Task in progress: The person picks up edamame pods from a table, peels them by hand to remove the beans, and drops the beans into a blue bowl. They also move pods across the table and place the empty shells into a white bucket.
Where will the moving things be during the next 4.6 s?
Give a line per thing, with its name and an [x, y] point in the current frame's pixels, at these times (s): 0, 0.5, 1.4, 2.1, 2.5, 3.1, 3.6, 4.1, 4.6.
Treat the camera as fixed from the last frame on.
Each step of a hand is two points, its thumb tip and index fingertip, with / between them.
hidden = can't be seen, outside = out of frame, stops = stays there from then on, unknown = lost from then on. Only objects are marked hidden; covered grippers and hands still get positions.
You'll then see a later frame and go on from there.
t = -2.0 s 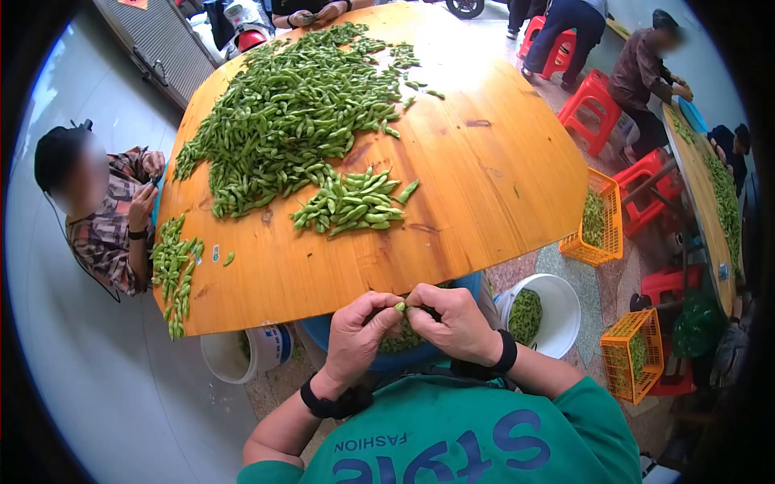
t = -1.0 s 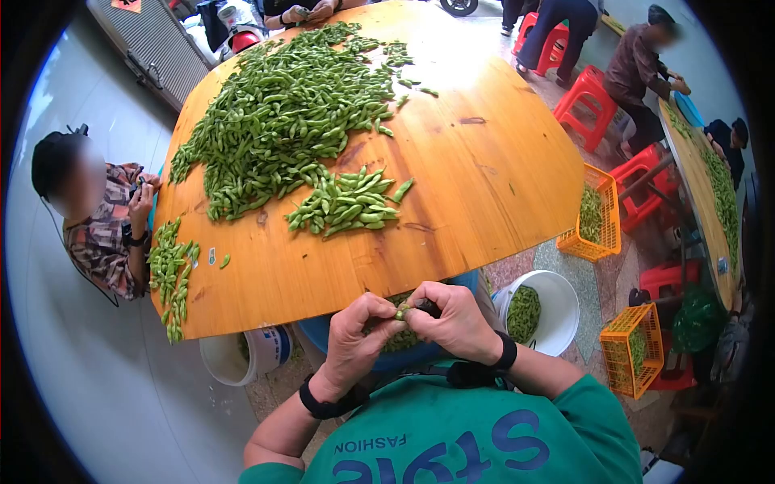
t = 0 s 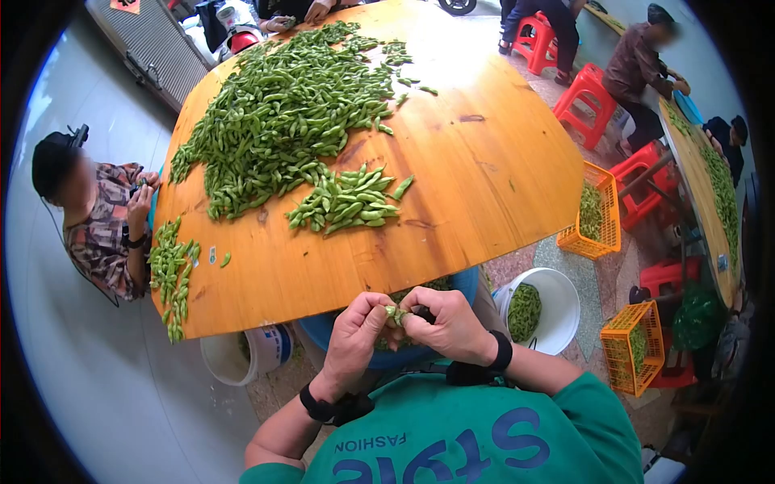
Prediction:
green edamame pod: [395, 315] [382, 306] [400, 306] [387, 307] [381, 317] [392, 325] [392, 318] [392, 320] [393, 330]
small black-handled knife: [424, 315] [426, 309] [430, 299] [417, 301] [413, 339] [432, 342] hidden hidden hidden
left hand: [382, 305]/[391, 308] [374, 300]/[379, 300] [389, 305]/[393, 301] [380, 310]/[382, 307] [376, 317]/[373, 317] [394, 334]/[386, 325] [385, 317]/[388, 313] [389, 316]/[393, 322] [389, 321]/[399, 326]
right hand: [405, 317]/[403, 316] [521, 322]/[524, 321] [405, 311]/[406, 301] [396, 306]/[395, 310] [387, 312]/[385, 318] [398, 319]/[397, 326] [395, 329]/[410, 321] [404, 332]/[412, 325] [409, 332]/[419, 328]

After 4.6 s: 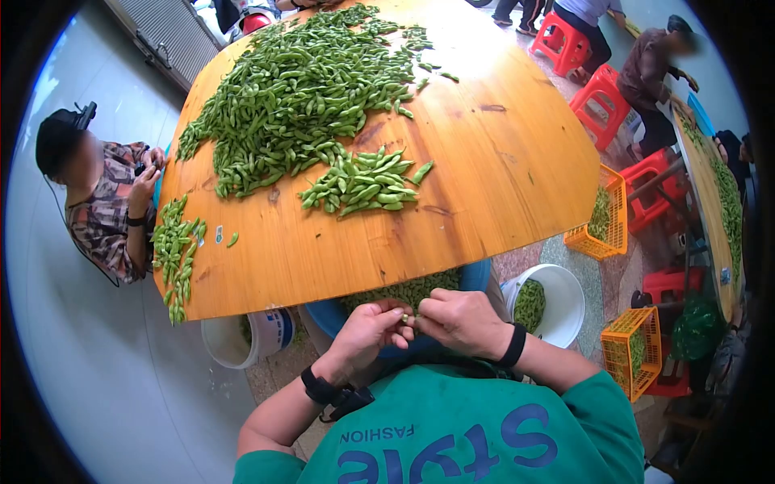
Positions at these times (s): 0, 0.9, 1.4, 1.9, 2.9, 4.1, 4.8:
green edamame pod: hidden hidden [366, 232] [403, 278] [409, 304] [403, 313] [403, 297]
small black-handled knife: hidden hidden hidden [419, 289] hidden [435, 313] [440, 308]
left hand: [402, 309]/[411, 315] [350, 226]/[344, 206] [350, 238]/[349, 242] [392, 289]/[396, 283] [401, 316]/[401, 310] [398, 315]/[408, 323] [398, 307]/[404, 306]
right hand: [423, 321]/[433, 318] [474, 311]/[474, 301] [437, 309]/[431, 303] [418, 285]/[409, 290] [419, 301]/[414, 297] [426, 318]/[426, 320] [548, 328]/[555, 328]

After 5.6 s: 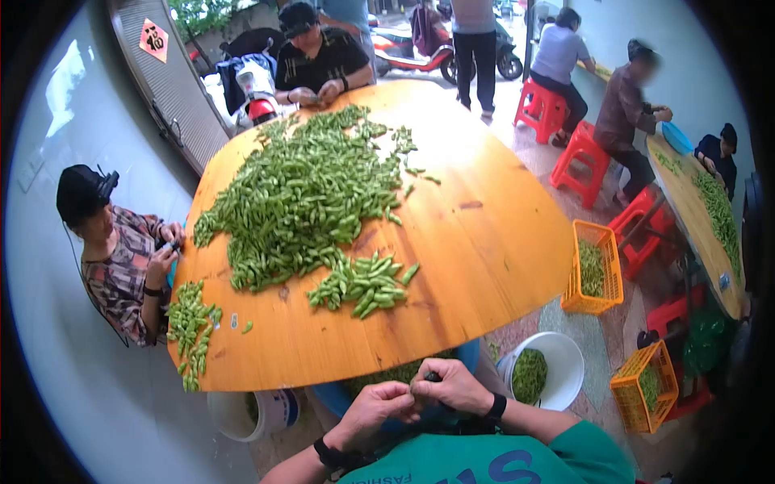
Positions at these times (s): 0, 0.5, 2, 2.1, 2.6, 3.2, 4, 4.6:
small black-handled knife: [432, 379] hidden [429, 380] [429, 380] [431, 380] [430, 383] [443, 403] [440, 406]
left hand: [410, 394]/[417, 397] [409, 399]/[414, 411] [408, 396]/[406, 392] [408, 396]/[406, 391] [410, 398]/[407, 393] [405, 397]/[406, 398] [396, 395]/[395, 388] [407, 403]/[401, 398]
right hand: [413, 384]/[419, 388] [416, 403]/[423, 394] [413, 387]/[414, 387] [413, 388]/[414, 387] [417, 387]/[415, 388] [413, 386]/[415, 394] [415, 381]/[418, 393] [411, 388]/[412, 397]

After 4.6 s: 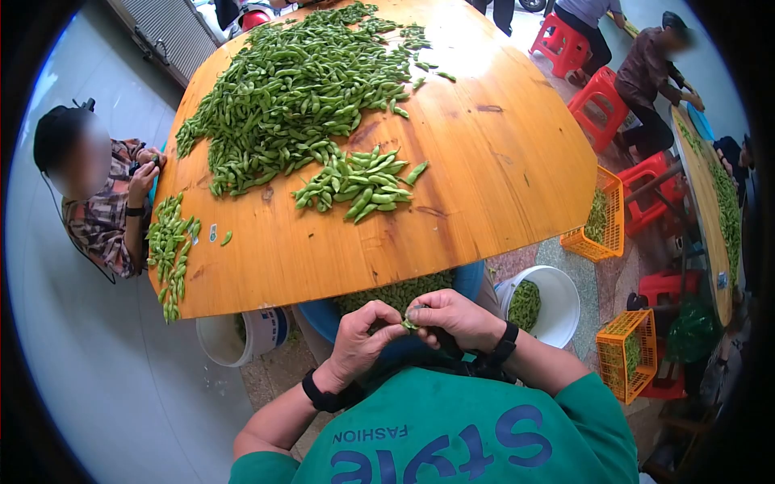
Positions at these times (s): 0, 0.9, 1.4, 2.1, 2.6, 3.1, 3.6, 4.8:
green edamame pod: hidden hidden hidden hidden hidden [364, 212] [371, 234] [406, 315]
small black-handled knife: [443, 338] [431, 301] [428, 313] [424, 318] hidden hidden hidden hidden
left hand: [405, 331]/[398, 325] [396, 316]/[400, 319] [398, 311]/[407, 317] [400, 312]/[410, 320] [373, 318]/[380, 310] [364, 231]/[360, 214] [366, 238]/[364, 239] [398, 317]/[393, 310]
right hand: [411, 313]/[412, 324] [411, 306]/[411, 309] [410, 318]/[411, 311] [412, 320]/[415, 312] [503, 293]/[500, 287] [487, 309]/[482, 304] [427, 298]/[421, 287] [414, 314]/[410, 321]

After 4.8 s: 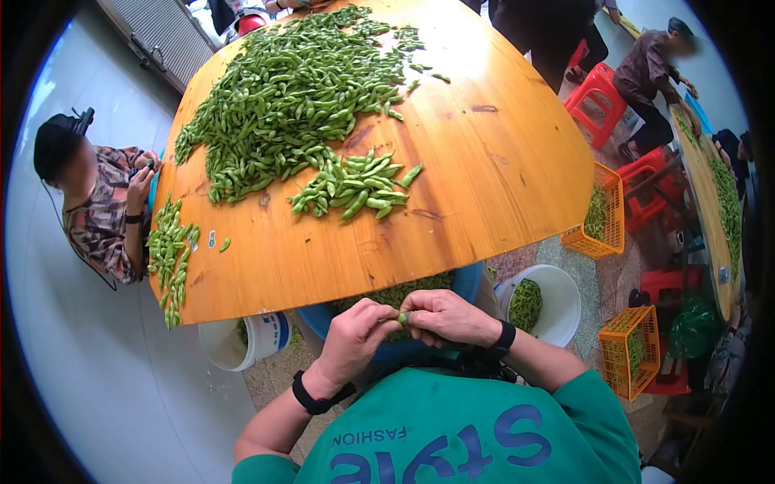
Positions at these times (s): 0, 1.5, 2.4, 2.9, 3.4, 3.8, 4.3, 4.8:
green edamame pod: hidden hidden hidden [367, 226] [396, 284] [398, 292] hidden hidden
small black-handled knife: hidden [413, 317] [438, 304] [453, 296] [420, 291] [418, 296] hidden hidden
left hand: [395, 321]/[390, 313] [387, 306]/[400, 320] [382, 308]/[377, 295] [358, 242]/[355, 235] [391, 300]/[390, 294] [393, 307]/[387, 302] [400, 330]/[391, 324] [391, 329]/[391, 328]
right hand: [411, 317]/[407, 324] [399, 322]/[404, 315] [515, 303]/[519, 289] [444, 301]/[436, 289] [412, 290]/[401, 291] [413, 297]/[405, 299] [410, 314]/[399, 307] [405, 320]/[405, 326]

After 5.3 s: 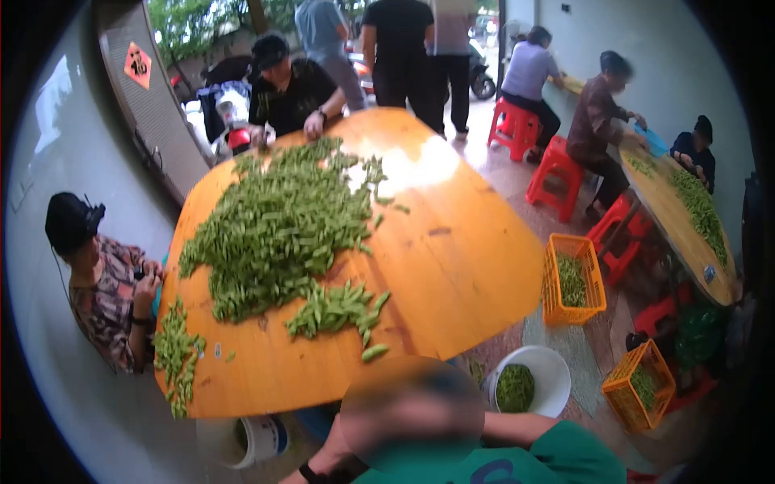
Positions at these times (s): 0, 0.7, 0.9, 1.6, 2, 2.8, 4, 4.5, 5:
green edamame pod: [374, 352] [374, 352] [374, 352] [374, 352] [374, 352] [373, 351] [387, 399] [384, 409] [383, 412]
left hand: [384, 423]/[377, 420] [378, 415]/[382, 424] [379, 414]/[380, 422] [382, 419]/[383, 416] [372, 409]/[379, 407] [369, 358]/[363, 345] [384, 409]/[380, 408] [375, 414]/[376, 414] [375, 416]/[379, 414]
right hand: [388, 416]/[391, 417] [390, 415]/[389, 416] [388, 413]/[392, 418] [387, 408]/[392, 417] [381, 408]/[382, 418] [494, 393]/[500, 385] [396, 403]/[388, 398] [392, 410]/[393, 413] [390, 413]/[392, 423]

